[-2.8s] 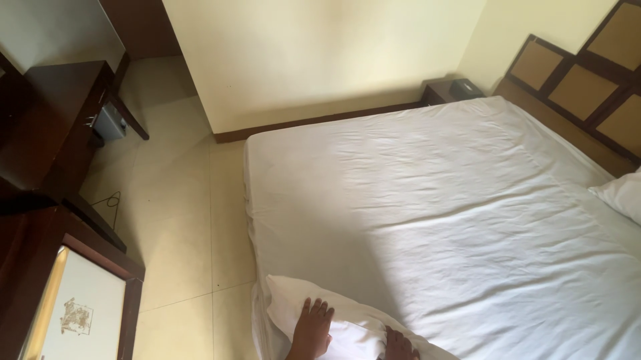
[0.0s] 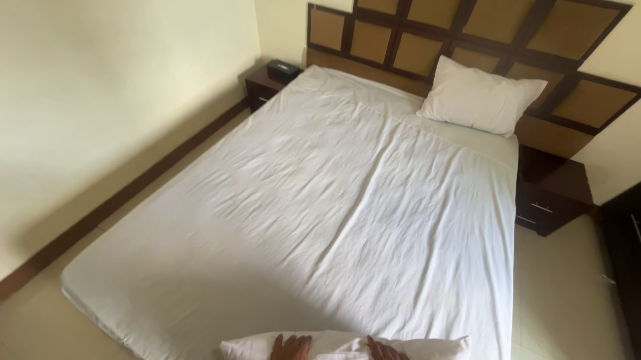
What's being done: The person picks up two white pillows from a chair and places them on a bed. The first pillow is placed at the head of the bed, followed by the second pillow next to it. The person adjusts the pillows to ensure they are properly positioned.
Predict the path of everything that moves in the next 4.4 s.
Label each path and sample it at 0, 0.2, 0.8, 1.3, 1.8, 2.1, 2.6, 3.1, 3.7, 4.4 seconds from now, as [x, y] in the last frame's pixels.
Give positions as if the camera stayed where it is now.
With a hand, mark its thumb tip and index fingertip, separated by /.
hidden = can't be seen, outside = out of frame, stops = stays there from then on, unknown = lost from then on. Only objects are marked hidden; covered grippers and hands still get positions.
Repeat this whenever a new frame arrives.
white pillow: [343, 348] [340, 349] outside outside outside [262, 334] [257, 331] [260, 333] [248, 350] [192, 289]
left hand: [307, 348]/[308, 336] [306, 344]/[307, 332] outside/[301, 333] outside [252, 334]/[260, 327] [231, 320]/[241, 302] [233, 325]/[243, 290] [234, 332]/[243, 296] [212, 341]/[224, 330] [168, 268]/[180, 262]

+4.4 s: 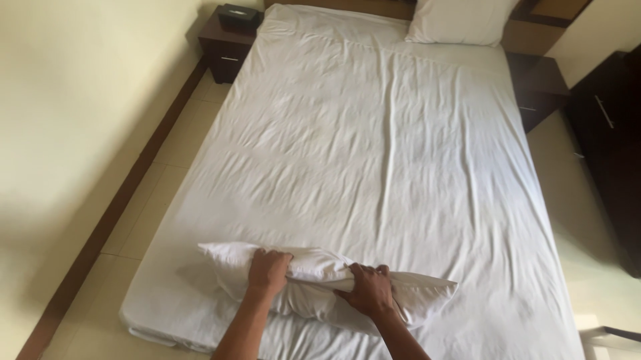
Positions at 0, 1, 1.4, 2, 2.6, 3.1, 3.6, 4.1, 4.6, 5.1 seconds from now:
white pillow: [325, 286] [300, 282] [301, 282] [304, 285] [289, 272] [219, 241] [203, 245] [197, 247] [201, 254] [202, 260]
left hand: [283, 273]/[290, 263] [276, 292]/[273, 250] [274, 289]/[275, 262] [274, 288]/[276, 279] [267, 284]/[260, 268] [199, 237]/[197, 221] [178, 249]/[181, 217] [178, 250]/[181, 210] [180, 261]/[182, 224] [181, 274]/[183, 238]
right hand: [336, 293]/[350, 273] [310, 306]/[326, 266] [314, 301]/[326, 266] [320, 294]/[324, 285] [306, 284]/[315, 268] [238, 249]/[255, 230] [210, 257]/[230, 224] [203, 266]/[227, 231] [209, 277]/[231, 240] [209, 288]/[230, 252]

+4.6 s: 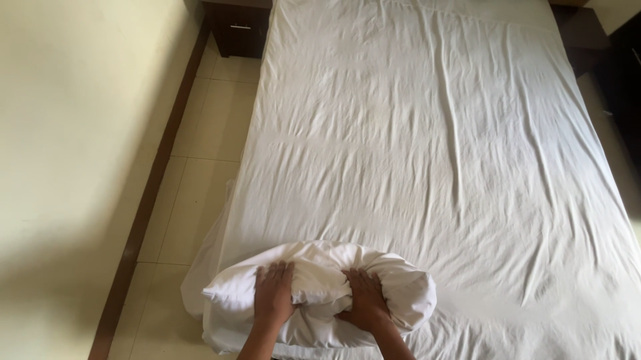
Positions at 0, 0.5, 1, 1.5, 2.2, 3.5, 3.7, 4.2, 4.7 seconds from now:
white pillow: [320, 292] [321, 298] [307, 292] [273, 284] [228, 274] [245, 256] [242, 247] [230, 233] [230, 227]
left hand: [301, 304]/[290, 261] [303, 316]/[292, 276] [284, 313]/[278, 275] [238, 275]/[253, 258] [198, 269]/[213, 244] [218, 260]/[229, 232] [218, 249]/[229, 223] [206, 233]/[223, 209] [199, 230]/[220, 205]
right hand: [336, 317]/[345, 270] [340, 329]/[347, 283] [319, 320]/[330, 282] [288, 299]/[310, 272] [232, 299]/[263, 264] [246, 282]/[277, 253] [242, 273]/[272, 246] [235, 252]/[261, 226] [232, 253]/[259, 227]

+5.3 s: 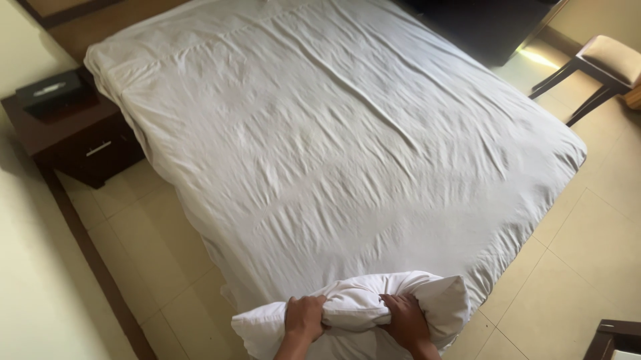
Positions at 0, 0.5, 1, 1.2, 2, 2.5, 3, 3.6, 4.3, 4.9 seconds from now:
white pillow: [353, 316] [344, 279] [308, 256] [306, 253] [312, 257] [312, 256] [318, 253] [265, 189] [276, 197] [282, 195]
left hand: [328, 326]/[323, 306] [314, 262]/[316, 249] [281, 258]/[289, 226] [280, 259]/[289, 226] [281, 267]/[290, 235] [284, 262]/[293, 231] [286, 247]/[295, 234] [239, 180]/[252, 163] [242, 201]/[262, 177] [252, 199]/[269, 175]
right hand: [376, 326]/[378, 296] [357, 290]/[378, 266] [314, 275]/[336, 243] [312, 273]/[334, 243] [318, 287]/[337, 254] [317, 280]/[337, 249] [325, 269]/[343, 248] [271, 202]/[295, 180] [273, 219]/[298, 198] [279, 216]/[304, 195]

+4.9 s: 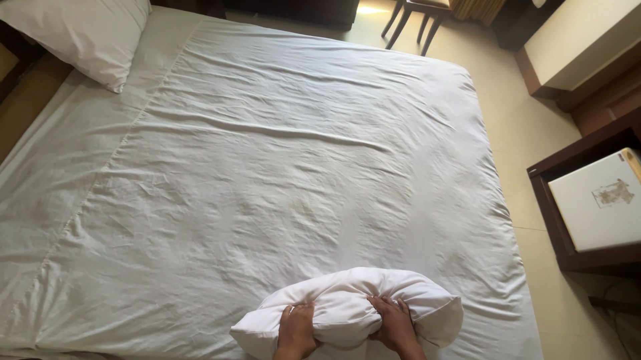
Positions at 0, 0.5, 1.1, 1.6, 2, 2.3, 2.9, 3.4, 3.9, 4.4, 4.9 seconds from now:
white pillow: [347, 313] [350, 309] [351, 311] [352, 308] [294, 277] [220, 261] [226, 265] [229, 263] [235, 262] [244, 260] [224, 262]
left hand: [321, 343]/[312, 301] [325, 335]/[316, 298] [324, 335]/[319, 303] [311, 322]/[319, 298] [254, 271]/[265, 258] [182, 274]/[188, 248] [193, 290]/[197, 256] [196, 282]/[201, 252] [200, 278]/[206, 251] [210, 283]/[215, 252] [183, 281]/[189, 247]
right hand: [368, 339]/[368, 296] [369, 337]/[369, 293] [370, 337]/[370, 296] [365, 327]/[373, 289] [313, 284]/[324, 252] [234, 278]/[243, 238] [240, 287]/[248, 250] [241, 288]/[250, 251] [250, 286]/[257, 252] [257, 285]/[266, 252] [242, 282]/[250, 254]

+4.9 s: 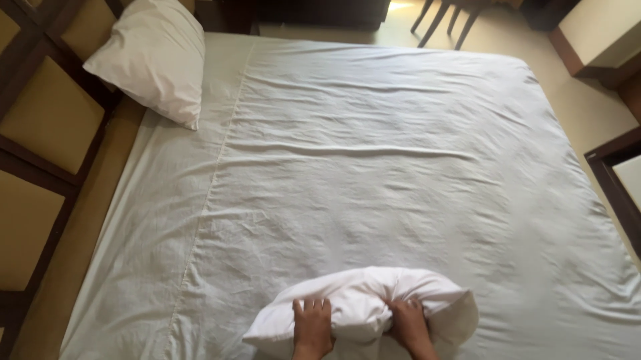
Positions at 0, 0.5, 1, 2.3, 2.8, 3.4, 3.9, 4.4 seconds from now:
white pillow: [363, 312] [347, 321] [249, 306] [214, 295] [201, 299] [206, 255] [195, 269] [202, 269]
left hand: [331, 339]/[326, 301] [299, 318]/[302, 310] [200, 320]/[203, 294] [208, 296]/[210, 279] [216, 286]/[213, 273] [168, 293]/[162, 281] [189, 318]/[146, 303] [195, 312]/[163, 303]
right hand: [383, 331]/[383, 299] [363, 324]/[372, 295] [271, 308]/[270, 265] unknown

